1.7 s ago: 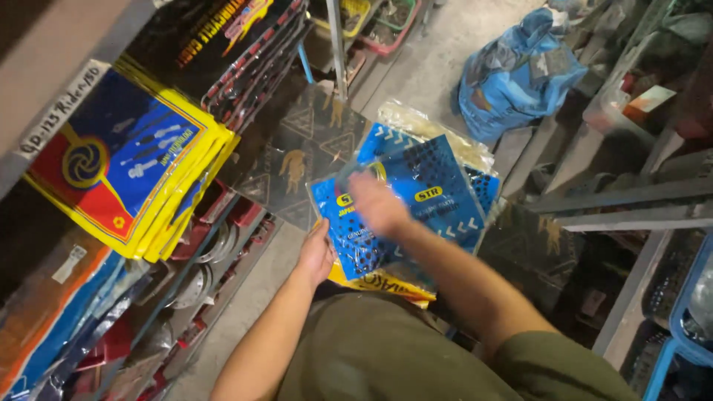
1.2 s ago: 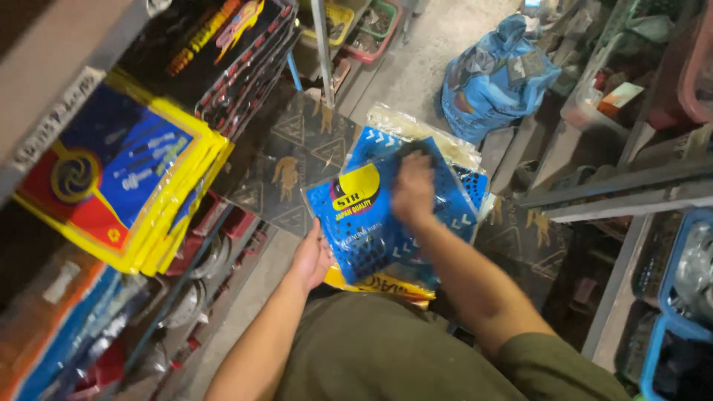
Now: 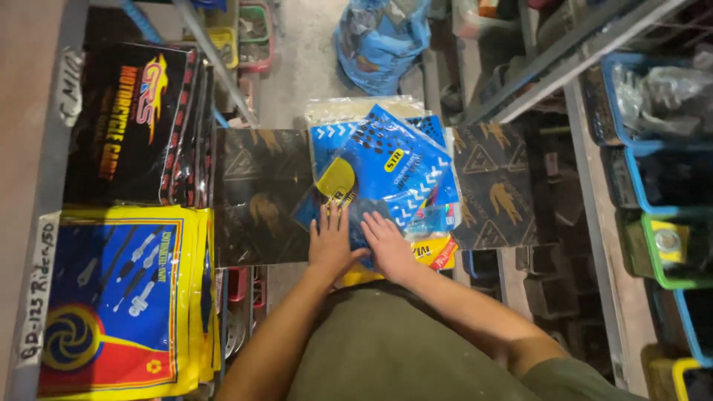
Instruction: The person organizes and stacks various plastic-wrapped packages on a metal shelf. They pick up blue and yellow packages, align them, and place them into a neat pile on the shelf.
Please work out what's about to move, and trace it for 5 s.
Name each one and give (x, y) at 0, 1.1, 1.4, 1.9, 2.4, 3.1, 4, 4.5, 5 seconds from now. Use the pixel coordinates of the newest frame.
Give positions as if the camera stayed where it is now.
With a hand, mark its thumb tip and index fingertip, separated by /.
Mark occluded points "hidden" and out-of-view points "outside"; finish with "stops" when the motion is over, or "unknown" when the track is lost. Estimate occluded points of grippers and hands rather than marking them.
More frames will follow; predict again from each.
blue STR plastic package: (373, 184) (379, 196) (379, 197) (375, 196) (378, 199) (374, 190) (378, 184) (375, 196) (382, 200)
small dark gray wiping cloth: (369, 214) (330, 197) (374, 140) (328, 190) (402, 172) (417, 188) (319, 203) (365, 128) (318, 230)
left hand: (366, 254)/(344, 210) (385, 257)/(358, 240) (391, 255)/(362, 238) (378, 264)/(357, 251) (360, 253)/(348, 233) (365, 240)/(348, 227) (370, 253)/(361, 245) (373, 261)/(360, 250) (330, 266)/(322, 255)
right hand: (371, 249)/(362, 223) (347, 213)/(327, 206) (383, 160)/(366, 138) (341, 207)/(320, 192) (395, 191)/(393, 170) (415, 212)/(410, 189) (341, 221)/(318, 218) (370, 154)/(353, 135) (340, 247)/(321, 244)

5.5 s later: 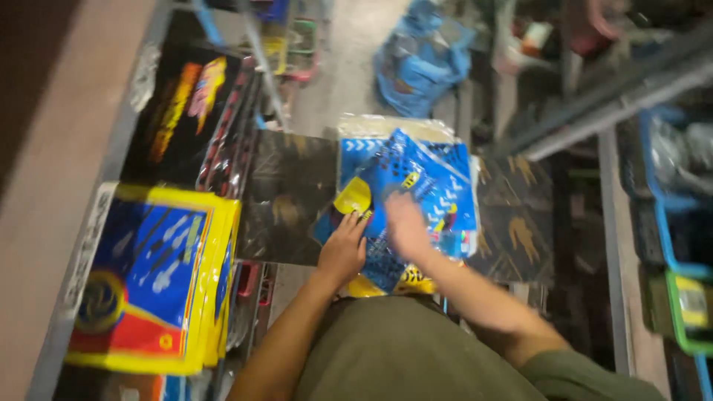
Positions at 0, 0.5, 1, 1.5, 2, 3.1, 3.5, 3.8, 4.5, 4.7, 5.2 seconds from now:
blue STR plastic package: (392, 209) (401, 190) (395, 201) (402, 203) (405, 204) (400, 195) (398, 188) (400, 188) (389, 202) (389, 210) (392, 205)
small dark gray wiping cloth: (397, 197) (418, 229) (442, 170) (399, 147) (390, 158) (450, 164) (434, 196) (397, 243) (445, 173) (410, 161) (333, 238)
left hand: (365, 241)/(366, 218) (376, 241)/(375, 215) (375, 248)/(372, 220) (382, 248)/(374, 225) (392, 247)/(376, 225) (371, 229)/(370, 214) (374, 225)/(369, 213) (376, 225)/(371, 218) (371, 251)/(362, 221) (376, 266)/(355, 244) (397, 289)/(381, 266)
right hand: (390, 212)/(387, 192) (417, 254)/(412, 231) (435, 193)/(434, 173) (398, 172)/(390, 152) (395, 180)/(382, 166) (445, 186)/(443, 168) (420, 220)/(425, 202) (395, 277)/(388, 256) (439, 196)/(440, 176) (404, 186)/(405, 163) (347, 253)/(334, 251)

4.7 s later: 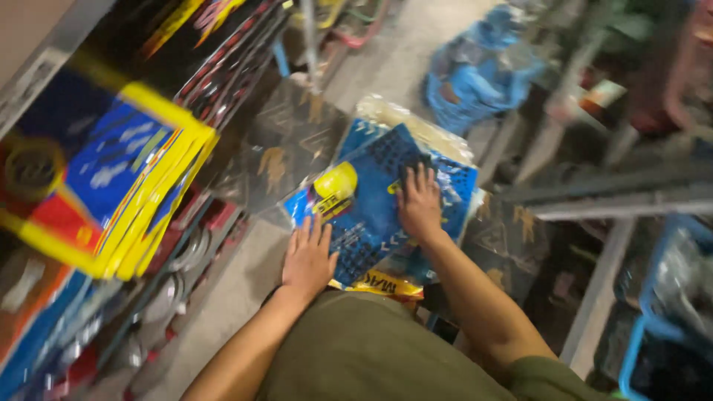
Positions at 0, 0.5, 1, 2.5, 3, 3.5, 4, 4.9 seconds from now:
blue STR plastic package: (373, 208) (378, 205) (376, 208) (384, 195) (370, 193) (348, 201) (348, 202) (392, 209)
small dark gray wiping cloth: (414, 170) (309, 211) (412, 146) (356, 236) (442, 166) (362, 140) (335, 194) (410, 235)
left hand: (336, 254)/(327, 225) (348, 285)/(343, 257) (344, 276)/(341, 248) (340, 218)/(336, 194) (333, 217)/(329, 198) (308, 232)/(283, 213) (305, 222)/(277, 216) (369, 174)/(368, 166)
right hand: (398, 191)/(409, 171) (316, 231)/(305, 224) (403, 174)/(407, 150) (354, 268)/(353, 246) (423, 190)/(434, 170) (350, 167)/(352, 144) (341, 218)/(329, 199) (392, 247)/(392, 235)

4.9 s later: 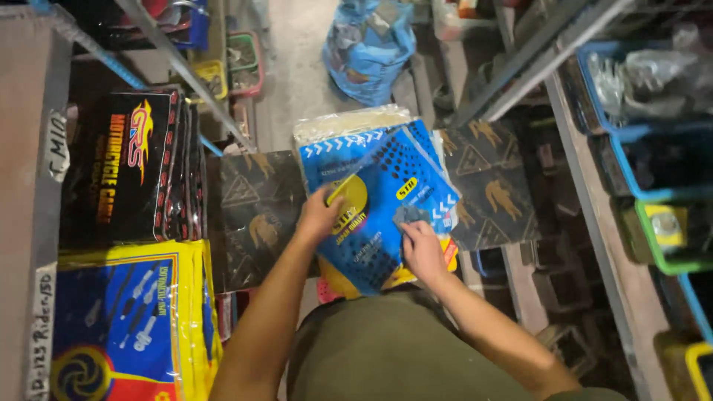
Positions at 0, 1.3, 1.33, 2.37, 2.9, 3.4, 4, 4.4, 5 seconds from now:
blue STR plastic package: (381, 209) (380, 206) (380, 206) (379, 203) (372, 214) (366, 204) (372, 204) (374, 213) (376, 214)
small dark gray wiping cloth: (410, 217) (336, 201) (336, 196) hidden (399, 189) (359, 248) (422, 162) (376, 148) (376, 199)
left hand: (342, 198)/(337, 193) (356, 262)/(336, 234) (357, 262)/(337, 234) (339, 246)/(324, 224) (343, 258)/(330, 232) (351, 245)/(326, 222) (354, 251)/(330, 224) (354, 252)/(332, 234) (348, 251)/(334, 235)
right hand: (404, 237)/(397, 228) (349, 230)/(328, 217) (351, 223)/(331, 211) (353, 281)/(341, 271) (387, 204)/(395, 185) (365, 277)/(348, 254) (420, 184)/(421, 163) (379, 171)/(371, 150) (378, 221)/(366, 205)

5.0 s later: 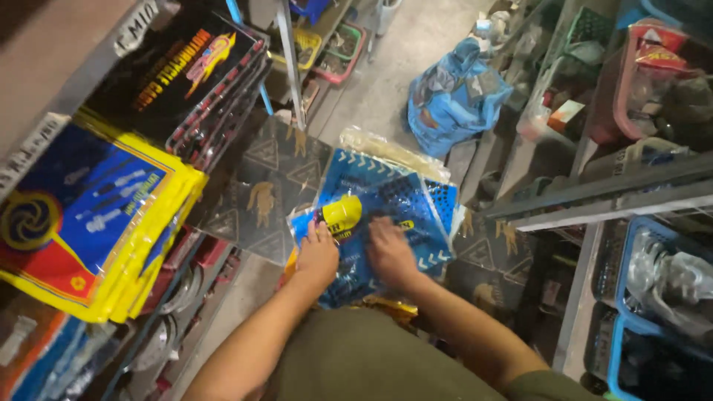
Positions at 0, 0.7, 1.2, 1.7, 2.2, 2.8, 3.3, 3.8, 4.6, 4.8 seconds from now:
blue STR plastic package: (373, 237) (360, 230) (356, 218) (358, 226) (360, 225) (366, 230) (368, 230) (360, 222) (356, 213) (356, 213)
small dark gray wiping cloth: (381, 224) (315, 191) (309, 262) (379, 264) (400, 198) (370, 184) (385, 179) (384, 215) (325, 250) (335, 242)
left hand: (328, 252)/(326, 231) (284, 225)/(289, 210) (304, 239)/(310, 218) (305, 248)/(314, 223) (316, 262)/(317, 220) (320, 263)/(320, 222) (322, 264)/(321, 223) (316, 255)/(315, 220) (307, 230)/(312, 215) (310, 235)/(313, 214)
right hand: (371, 244)/(369, 224) (301, 214)/(307, 192) (299, 285)/(298, 264) (369, 285)/(373, 264) (374, 212)/(396, 192) (361, 207)/(358, 186) (366, 199)/(377, 177) (363, 228)/(377, 210) (301, 270)/(307, 245) (319, 266)/(327, 243)

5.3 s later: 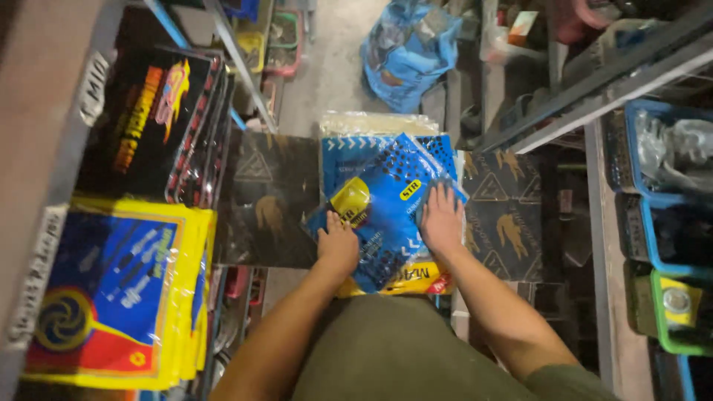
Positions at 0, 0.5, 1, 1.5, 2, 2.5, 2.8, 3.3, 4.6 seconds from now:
small dark gray wiping cloth: (440, 192) (407, 145) (352, 191) (417, 159) (358, 209) (413, 230) (439, 204) (432, 164) (427, 194)
left hand: (348, 239)/(345, 222) (357, 248)/(352, 225) (353, 249)/(350, 227) (355, 251)/(350, 225) (353, 243)/(348, 225) (347, 247)/(345, 217) (347, 247)/(345, 219) (365, 253)/(350, 220) (367, 249)/(353, 222)
right hand: (425, 207)/(433, 189) (400, 170)/(401, 146) (353, 214)/(338, 198) (409, 177)/(407, 157) (355, 241)/(347, 216) (397, 253)/(402, 231) (422, 222)/(430, 203) (420, 179)/(423, 159) (414, 219)/(419, 197)

